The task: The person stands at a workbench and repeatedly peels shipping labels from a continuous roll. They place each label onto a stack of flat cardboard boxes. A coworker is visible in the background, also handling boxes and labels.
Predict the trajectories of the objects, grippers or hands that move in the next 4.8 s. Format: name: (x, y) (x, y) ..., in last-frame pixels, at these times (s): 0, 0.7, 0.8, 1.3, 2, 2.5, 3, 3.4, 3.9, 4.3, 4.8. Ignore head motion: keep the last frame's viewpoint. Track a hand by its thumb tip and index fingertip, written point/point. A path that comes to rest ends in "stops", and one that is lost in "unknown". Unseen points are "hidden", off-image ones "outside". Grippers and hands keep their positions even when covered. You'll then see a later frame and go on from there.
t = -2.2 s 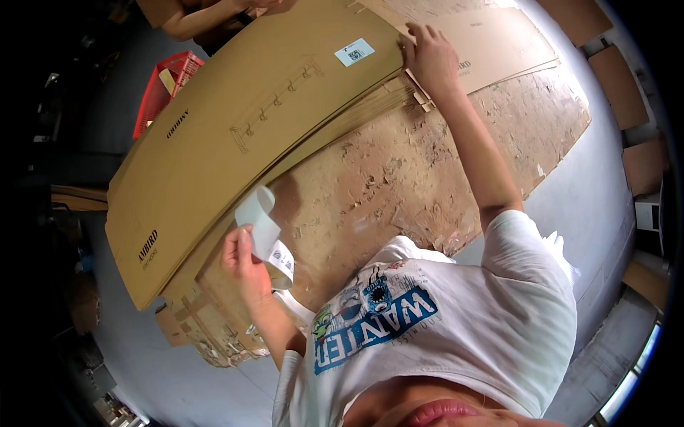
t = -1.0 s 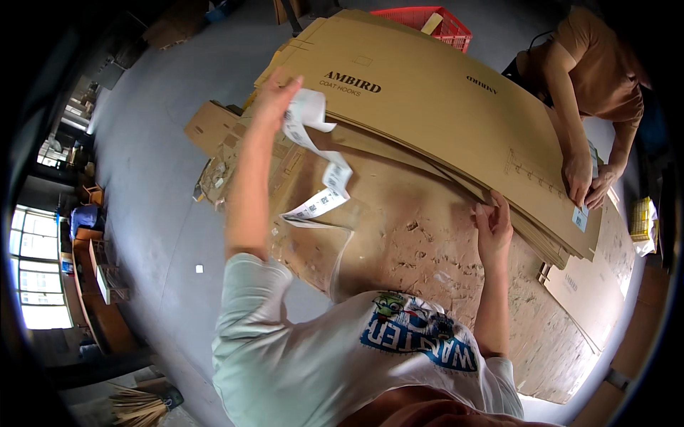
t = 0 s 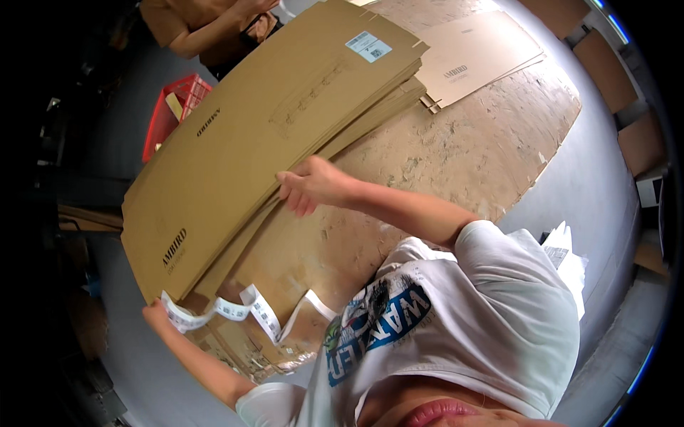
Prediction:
white label strip: (219, 307) (223, 300) (234, 302) (275, 286) (376, 83) (375, 130) (365, 182) (341, 205) (345, 200) (353, 203) (354, 225)
flat cardboard box: (262, 139) (310, 93) (378, 82) (474, 62) (459, 57) (489, 49) stops
QR code label: hidden hidden hidden hidden (425, 57) (438, 109) (424, 140) (378, 48) (371, 51) (376, 51) (419, 66)
left hand: (153, 296)/(153, 303) (170, 300)/(168, 302) (184, 289)/(174, 286) (217, 291)/(221, 282) (375, 78)/(342, 62) (361, 118)/(340, 109) (325, 176)/(343, 172) (309, 205)/(320, 198) (309, 199)/(321, 192) (320, 197)/(328, 189) (324, 211)/(312, 191)
right hand: (281, 178)/(289, 194) outside (510, 20)/(484, 13) (532, 66)/(533, 65) (501, 65)/(511, 67) (394, 138)/(376, 117) (401, 148)/(398, 141) (373, 44)/(373, 42) (372, 51)/(371, 44) (381, 34)/(387, 19) (401, 203)/(374, 173)

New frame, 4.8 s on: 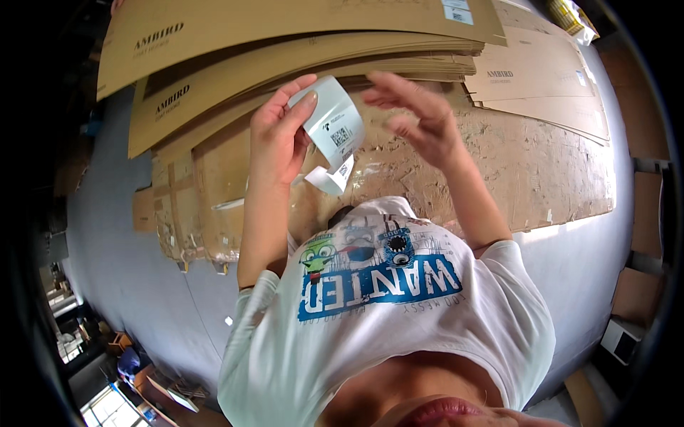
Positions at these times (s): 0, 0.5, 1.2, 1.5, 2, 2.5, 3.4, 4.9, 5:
white label strip: (333, 126) (338, 152) (355, 105) (331, 101) (330, 100) (327, 101) (204, 146) (173, 178) (179, 180)
flat cardboard box: (278, 62) (278, 62) (278, 62) (278, 62) (278, 62) (278, 62) (211, 52) (328, 35) (353, 37)
QR code label: (339, 131) (348, 140) (364, 101) (446, 8) (435, 20) (436, 23) (465, 30) (465, 17) (508, 19)
left hand: (313, 96)/(314, 80) (307, 110)/(338, 110) (312, 76)/(347, 88) (302, 79)/(328, 88) (306, 82)/(330, 94) (303, 83)/(326, 95) (147, 113)/(142, 119) (126, 146)/(124, 148) (150, 145)/(147, 149)
right hand: (384, 119)/(374, 84) (358, 142)/(347, 116) (381, 99)/(382, 88) (454, 2)/(457, 1) (437, 13)/(439, 8) (439, 19)/(446, 14) (484, 34)/(492, 40) (507, 20)/(505, 25) (563, 25)/(546, 21)

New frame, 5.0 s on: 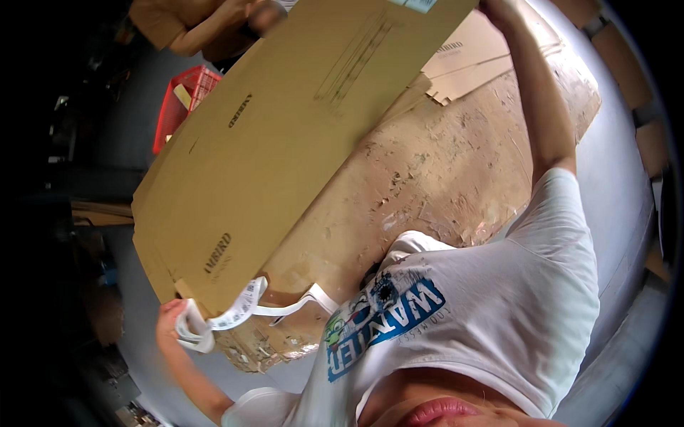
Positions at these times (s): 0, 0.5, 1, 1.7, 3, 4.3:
white label strip: (224, 316) (368, 228) (358, 120) (348, 173) (328, 198) (353, 259)
flat cardboard box: (299, 123) (451, 44) (474, 35) (480, 36) stops
QR code label: hidden hidden hidden (351, 166) (353, 62) hidden
left hand: (181, 300)/(180, 303) (366, 189)/(364, 191) (359, 112)/(326, 86) (318, 145)/(337, 141) (306, 188)/(325, 189) (294, 260)/(309, 222)
right hand: outside (482, 64)/(479, 57) (505, 64)/(515, 68) (358, 159)/(346, 143) (354, 57)/(364, 51) (366, 247)/(343, 225)

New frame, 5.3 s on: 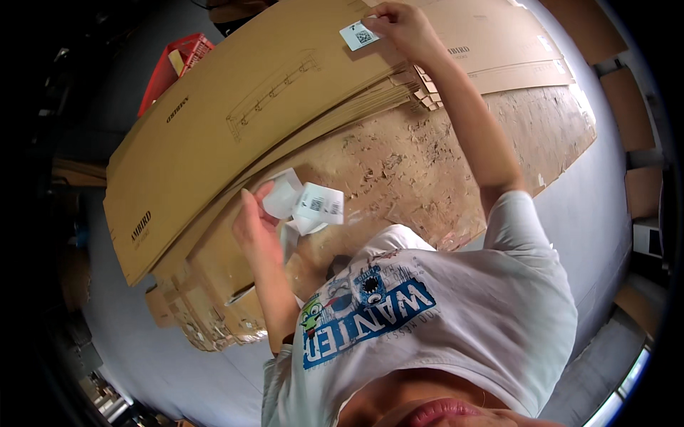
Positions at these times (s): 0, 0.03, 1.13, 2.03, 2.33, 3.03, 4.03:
white label strip: (301, 201) (303, 202) (267, 218) (217, 289) (258, 289) (204, 285) (205, 284)
flat cardboard box: (240, 112) (240, 112) (240, 112) (233, 124) (249, 107) (250, 102) (252, 115)
QR code label: (360, 35) (359, 38) (390, 38) (336, 50) (352, 44) (365, 40) (368, 42)
left hand: (243, 193)/(268, 186) (246, 193)/(272, 186) (212, 210)/(231, 212) (132, 258)/(131, 265) (126, 267)/(127, 272) (127, 260)/(127, 266) (124, 260)/(125, 267)
right hand: (364, 24)/(369, 26) (362, 25)/(367, 27) (376, 36)/(382, 23) (377, 56)/(385, 28) (411, 43)/(423, 41) (415, 32)/(421, 43) (325, 130)/(319, 155)

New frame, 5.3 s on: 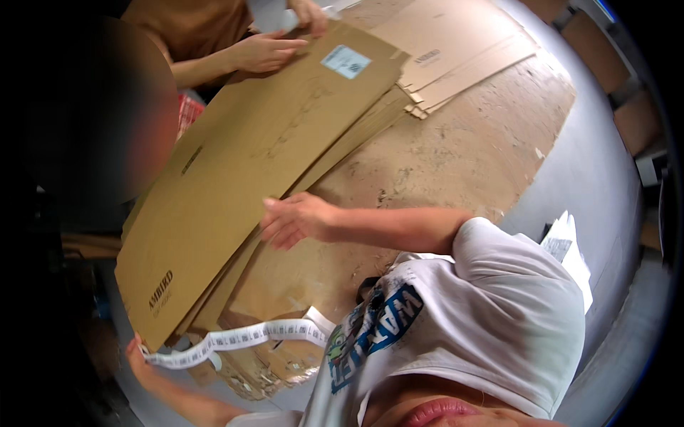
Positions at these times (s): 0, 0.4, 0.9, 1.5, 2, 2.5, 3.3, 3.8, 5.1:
white label strip: (230, 339) (245, 353) (404, 155) (370, 221) (343, 247) (343, 221) (339, 240) (330, 248) (295, 353)
flat cardboard box: (251, 165) (278, 113) (426, 38) stops
stack of flat cardboard boxes: (299, 187) (299, 187) (299, 187) (299, 187) (267, 167) (282, 159) (267, 173) (241, 190) (236, 194)
QR code label: (352, 66) outside hidden hidden hidden hidden hidden hidden hidden
left hand: (134, 333)/(139, 335) (191, 332)/(192, 327) (383, 136)/(385, 141) (313, 187)/(324, 193) (267, 234)/(290, 221) (285, 222)/(303, 212) (258, 237)/(273, 229) (248, 257)/(272, 243) (262, 334)/(268, 314)
right hand: (269, 198)/(268, 227) (313, 138)/(302, 146) (470, 49)/(469, 46) (412, 45)/(396, 55) (369, 55)/(353, 66) (357, 68)/(340, 76) unknown

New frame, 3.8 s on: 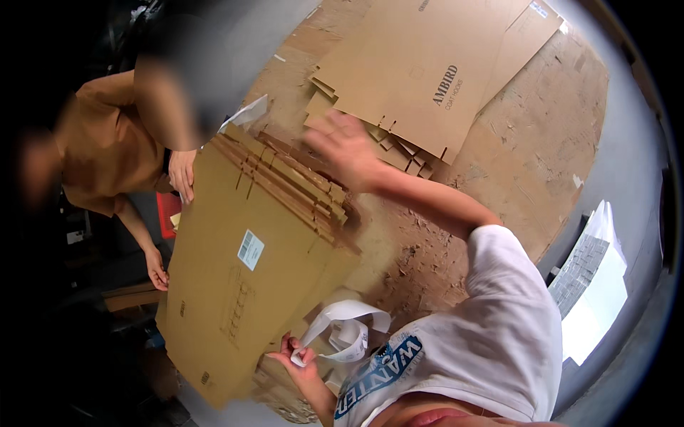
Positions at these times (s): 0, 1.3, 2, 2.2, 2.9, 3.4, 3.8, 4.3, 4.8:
white label strip: (342, 329) outside (257, 380) (259, 370) (252, 371) (259, 384) (272, 423) outside (280, 408)
QR code label: hidden outside (263, 342) (269, 323) (259, 332) (269, 356) stops
QR code label: hidden hidden hidden hidden hidden hidden (289, 425) outside (297, 408)
left hand: (267, 351)/(287, 331) outside/(284, 419) (227, 374)/(224, 360) (226, 363)/(223, 351) (225, 366)/(222, 352) (233, 380)/(228, 366) (241, 423)/(238, 412) outside/(279, 425) (276, 391)/(270, 380)
right hand: (326, 163)/(313, 132) outside (278, 263)/(290, 246) (290, 252)/(304, 234) (287, 255)/(300, 242) (296, 256)/(311, 246) outside/(260, 419) outside (300, 418)/(291, 421)

